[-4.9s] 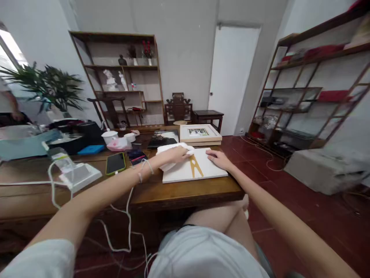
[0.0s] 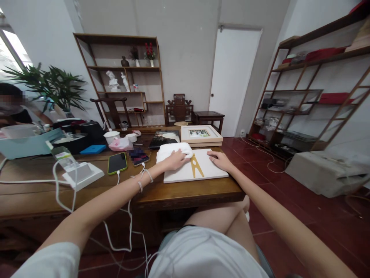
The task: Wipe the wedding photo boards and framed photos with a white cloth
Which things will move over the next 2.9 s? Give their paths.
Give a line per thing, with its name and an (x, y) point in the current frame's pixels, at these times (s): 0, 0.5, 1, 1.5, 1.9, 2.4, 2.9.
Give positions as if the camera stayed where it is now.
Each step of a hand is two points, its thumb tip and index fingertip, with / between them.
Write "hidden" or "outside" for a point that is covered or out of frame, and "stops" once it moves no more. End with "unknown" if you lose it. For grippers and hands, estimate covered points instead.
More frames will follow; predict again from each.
white cloth: (174, 151) (180, 157) (189, 163) (188, 152) (194, 165) (194, 151) (198, 172)
left hand: (191, 161)/(189, 161) (198, 168)/(197, 168) (201, 179)/(205, 179) (206, 163)/(204, 161) (208, 181)/(211, 181) (210, 164)/(211, 157) (210, 189)/(213, 191)

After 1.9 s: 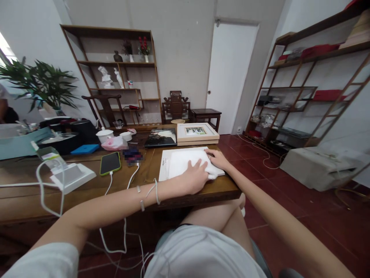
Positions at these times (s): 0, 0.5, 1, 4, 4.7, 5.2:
white cloth: (190, 163) (190, 149) (194, 171) (168, 153) (167, 172) (176, 150)
left hand: (204, 179)/(207, 180) (206, 162)/(207, 155) (205, 188)/(209, 189) (182, 162)/(179, 163) (175, 185)/(179, 185) (191, 156)/(189, 156)

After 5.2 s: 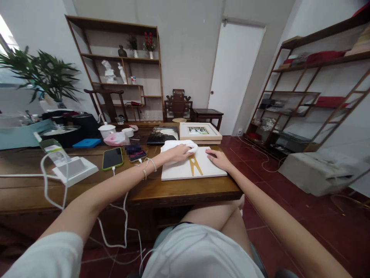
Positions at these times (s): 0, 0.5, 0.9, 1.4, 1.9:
white cloth: (179, 148) (184, 159) (188, 147) (195, 164) (197, 150)
left hand: (194, 155)/(191, 155) (200, 166)/(197, 168) (202, 155)/(202, 152) (209, 175)/(206, 175) (212, 164)/(213, 162)

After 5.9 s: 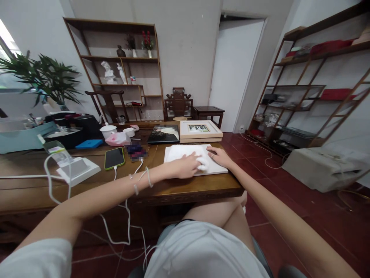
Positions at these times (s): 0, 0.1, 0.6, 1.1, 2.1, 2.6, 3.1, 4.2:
white cloth: (186, 158) (188, 165) (185, 147) (193, 163) (193, 159) (198, 149) (188, 155) (171, 163)
left hand: (197, 172)/(202, 173) (197, 181)/(204, 181) (200, 155)/(200, 151) (205, 177)/(206, 178) (205, 173)/(205, 174) (212, 165)/(213, 161) (182, 169)/(198, 171) (175, 175)/(178, 179)

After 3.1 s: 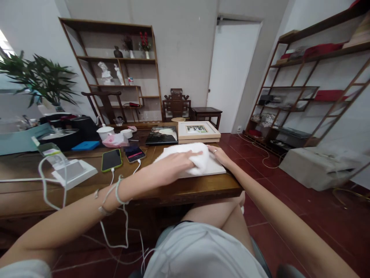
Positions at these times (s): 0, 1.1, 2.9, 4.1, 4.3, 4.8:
white cloth: (186, 157) (170, 165) (165, 166) (179, 158) (179, 152) (183, 167)
left hand: (180, 170)/(196, 172) (174, 177)/(177, 180) (180, 176)/(171, 177) (195, 170)/(197, 171) (196, 162)/(197, 161) (199, 181)/(198, 182)
right hand: (206, 147)/(205, 146) (204, 154)/(203, 150) stops

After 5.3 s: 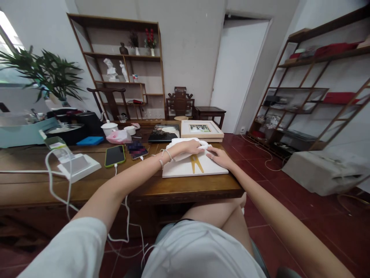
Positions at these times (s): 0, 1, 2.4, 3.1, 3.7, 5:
white cloth: (186, 146) (190, 148) (198, 169) (171, 146) (172, 162) (173, 146)
left hand: (202, 154)/(201, 151) (205, 162)/(206, 157) (197, 177)/(203, 184) (186, 156)/(186, 154) (184, 175)/(185, 175) (186, 154)/(179, 157)
right hand: (206, 154)/(205, 150) (206, 153)/(205, 149) (210, 145)/(208, 144) (208, 149)/(207, 146) unknown

